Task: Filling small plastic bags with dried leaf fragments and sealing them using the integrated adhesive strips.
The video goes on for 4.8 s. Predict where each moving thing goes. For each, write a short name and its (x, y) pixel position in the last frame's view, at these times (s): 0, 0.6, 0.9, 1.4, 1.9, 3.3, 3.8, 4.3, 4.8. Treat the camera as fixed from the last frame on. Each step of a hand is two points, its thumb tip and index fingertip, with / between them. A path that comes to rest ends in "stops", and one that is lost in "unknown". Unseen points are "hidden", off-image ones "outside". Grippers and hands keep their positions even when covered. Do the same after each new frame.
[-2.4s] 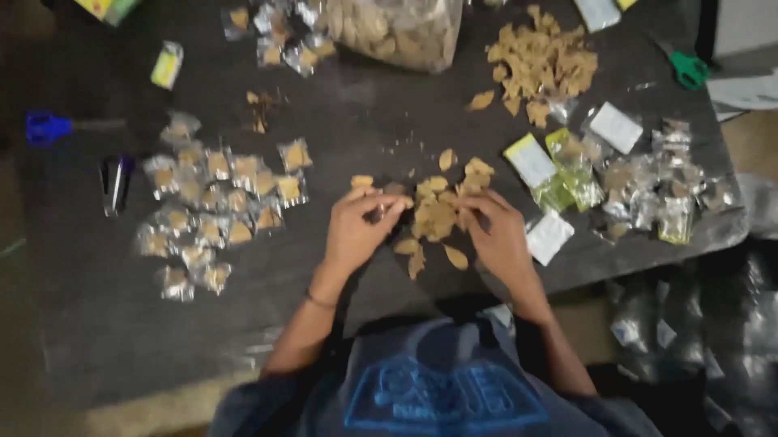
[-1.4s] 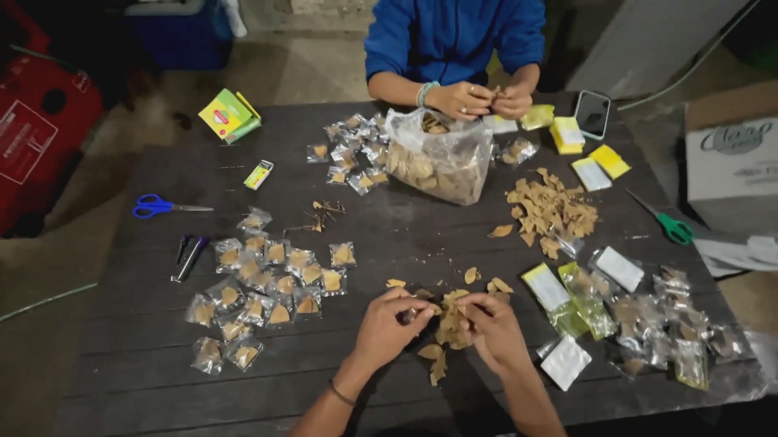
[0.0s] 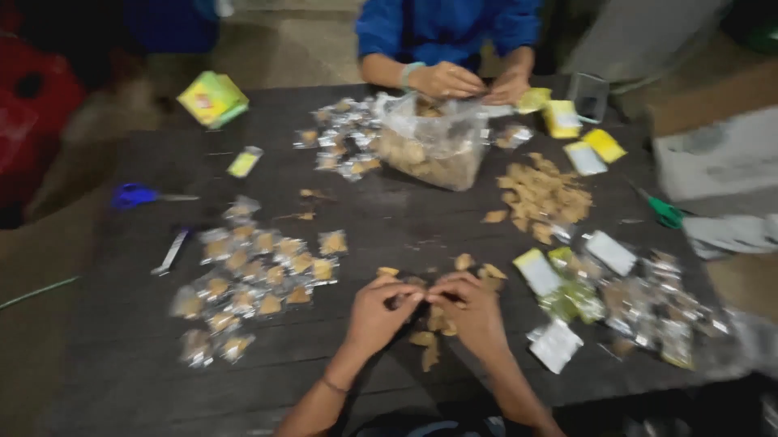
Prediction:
small clear plastic bag: (419, 291) (415, 284) (405, 285) (396, 292) (394, 294) (399, 292) (398, 284) (404, 286) (416, 281)
dried leaf fragment: hidden (446, 278) (426, 277) hidden hidden (400, 293) (407, 288) (413, 283) (420, 278)
left hand: (419, 295)/(421, 291) (411, 288)/(398, 245) (408, 291)/(393, 254) (404, 297)/(391, 259) (401, 301)/(394, 262) (397, 303)/(399, 256) (399, 298)/(403, 263) (400, 290)/(404, 278) (406, 286)/(403, 279)
right hand: (431, 297)/(429, 293) (453, 279)/(455, 266) (430, 280)/(436, 271) (404, 285)/(403, 282) (401, 284)/(399, 274) (409, 290)/(406, 280) (408, 291)/(406, 286) (411, 284)/(411, 281) (519, 222)/(515, 224)

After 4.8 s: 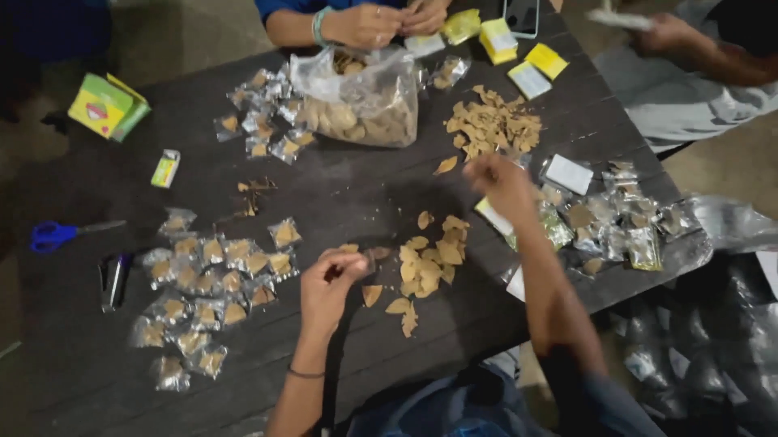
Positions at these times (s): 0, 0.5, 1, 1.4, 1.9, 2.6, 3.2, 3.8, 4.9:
dried leaf fragment: hidden hidden hidden hidden hidden hidden (374, 232) (387, 244) (364, 253)
left hand: (366, 265)/(362, 258) (361, 267)/(356, 260) (350, 259)/(358, 257) (352, 252)/(359, 254) (362, 258)/(368, 257) stops
right hand: (472, 170)/(469, 173) (466, 111)/(471, 115) (450, 132)/(448, 145) (388, 218)/(378, 236) (388, 229)/(378, 240) (386, 233)/(381, 243) (375, 222)/(368, 227) (388, 232)/(384, 237) (367, 246)/(368, 243)

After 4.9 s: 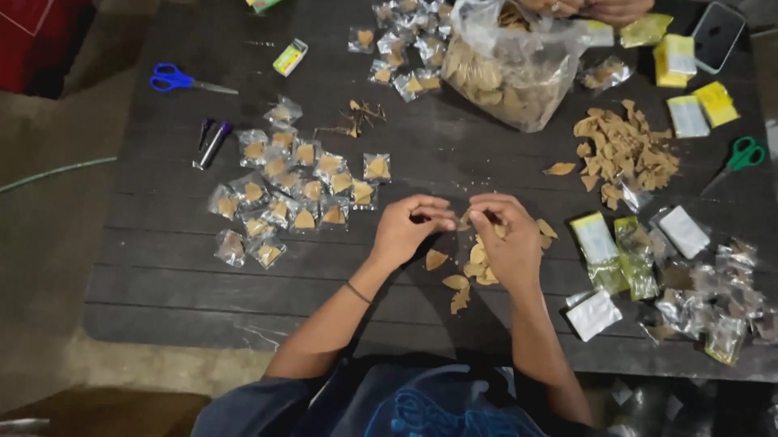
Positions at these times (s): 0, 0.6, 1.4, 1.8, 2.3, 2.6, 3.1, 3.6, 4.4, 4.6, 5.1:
left hand: (452, 225)/(447, 207) (454, 222)/(450, 204) (449, 222)/(447, 202) (449, 223)/(450, 208) (450, 222)/(449, 204) (447, 218)/(446, 209) (448, 219)/(450, 210) (442, 216)/(445, 209) (444, 222)/(448, 211) (447, 219)/(446, 206) (436, 217)/(441, 206)
right hand: (473, 212)/(474, 209) (470, 209)/(473, 207) (461, 223)/(457, 214) (461, 218)/(452, 213) (458, 217)/(454, 217) (460, 220)/(455, 213) (456, 219)/(452, 209) (464, 215)/(460, 210) (463, 223)/(453, 218) (450, 225)/(452, 216) (461, 220)/(460, 212)

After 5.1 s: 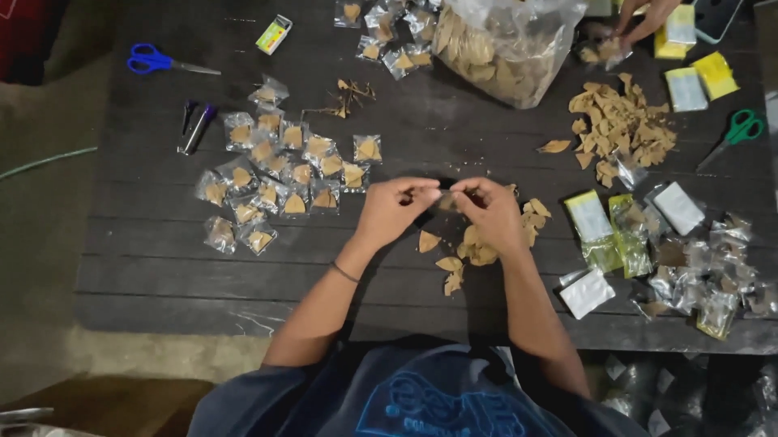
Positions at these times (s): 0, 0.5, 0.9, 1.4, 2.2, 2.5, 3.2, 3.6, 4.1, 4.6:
small clear plastic bag: (446, 199) (441, 203) (439, 208) (447, 239) (424, 258) (425, 260) (345, 106) (338, 133) stops
yellow-green pack of bags with white label: (592, 227) (592, 227) (592, 227) (592, 227) (592, 227) (592, 227) (592, 227) (592, 227) (604, 243) (618, 240)
left hand: (430, 192)/(435, 182) (439, 200)/(437, 195) (437, 204)/(435, 201) (426, 227)/(427, 229) (421, 266)/(418, 247) (405, 255)/(407, 259) (333, 103)/(338, 101) (519, 175)/(526, 170) (632, 234)/(644, 218) (650, 211)/(650, 209)
right hand: (456, 196)/(455, 187) (447, 199)/(444, 195) (448, 201)/(445, 206) (472, 228)/(475, 223) (430, 260)/(429, 264) (445, 260)/(439, 264) (583, 282)/(570, 283) (687, 257)/(683, 254) (683, 266)/(684, 254) (685, 290)/(681, 278)

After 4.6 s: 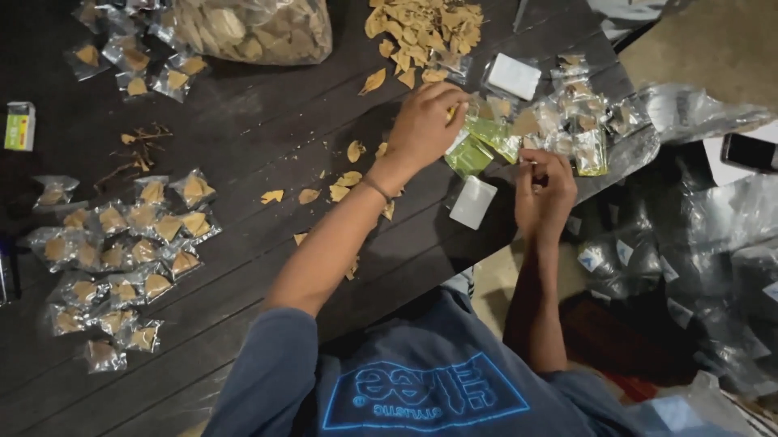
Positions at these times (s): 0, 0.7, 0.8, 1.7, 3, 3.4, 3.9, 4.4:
yellow-green pack of bags with white label: (462, 144) (459, 146) (459, 146) (464, 149) (454, 141) (450, 137) stops
yellow-green plastic wrapper: (494, 134) (492, 131) (492, 132) (494, 127) (496, 137) (477, 117) stops
white stack of empty plastic bags: (473, 202) (473, 202) (473, 202) (473, 202) (473, 202) (459, 211) (455, 215) (445, 217)
small leaf-filled plastic bag: hidden (490, 165) (489, 165) (527, 141) (532, 182) (530, 177) (530, 177) hidden
left hand: (465, 105)/(468, 101) (464, 98)/(472, 83) (464, 98)/(472, 83) (479, 107)/(489, 86) (496, 142)/(498, 137) (456, 167)/(461, 150) (363, 206)/(368, 191) (335, 270)/(339, 261)
right hand: (532, 161)/(522, 153) (514, 177)/(506, 176) (506, 179)/(499, 170) (519, 136)/(531, 123) (533, 197)/(537, 188) (462, 219)/(470, 187) (463, 201)/(469, 191) (477, 195)/(480, 198)

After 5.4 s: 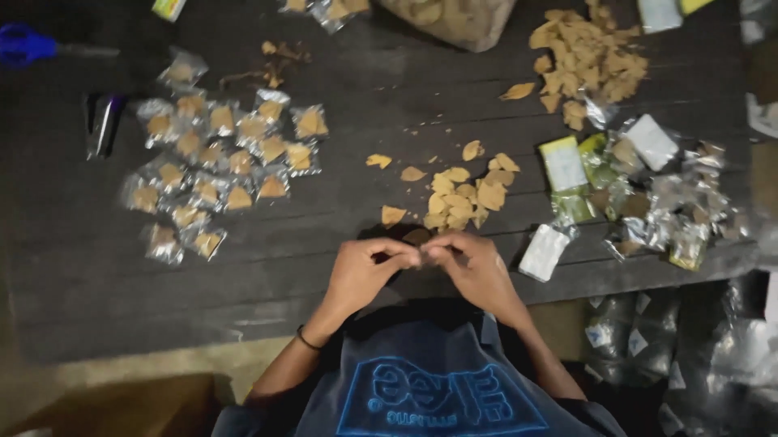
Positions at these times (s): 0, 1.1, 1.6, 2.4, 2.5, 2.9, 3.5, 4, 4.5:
small clear plastic bag: (422, 256) (390, 251) (361, 257) (391, 171) (394, 168) (399, 167) (360, 159) (369, 162) (378, 162)
small yellow leaf fragment: (378, 160) (378, 160) (377, 164) (451, 167) (449, 179) (441, 167) (429, 169) (420, 171) (420, 171)
triangular dried leaf fragment: (391, 215) (391, 215) (391, 215) (391, 215) (391, 215) (391, 215) (391, 215) (419, 204) hidden
left hand: (417, 254)/(419, 250) (394, 261)/(388, 249) (355, 261)/(347, 246) (393, 173)/(392, 156) (390, 168)/(390, 150) (388, 172)/(387, 147) (362, 159)/(356, 147) (370, 163)/(367, 150) (376, 163)/(376, 152)
right hand: (423, 253)/(422, 241) (393, 252)/(396, 245) (368, 174)/(369, 156) (449, 180)/(452, 160) (450, 181)/(452, 174) (440, 172)/(441, 158) (392, 187)/(390, 176) (415, 206)/(421, 198) (408, 234)/(418, 221)

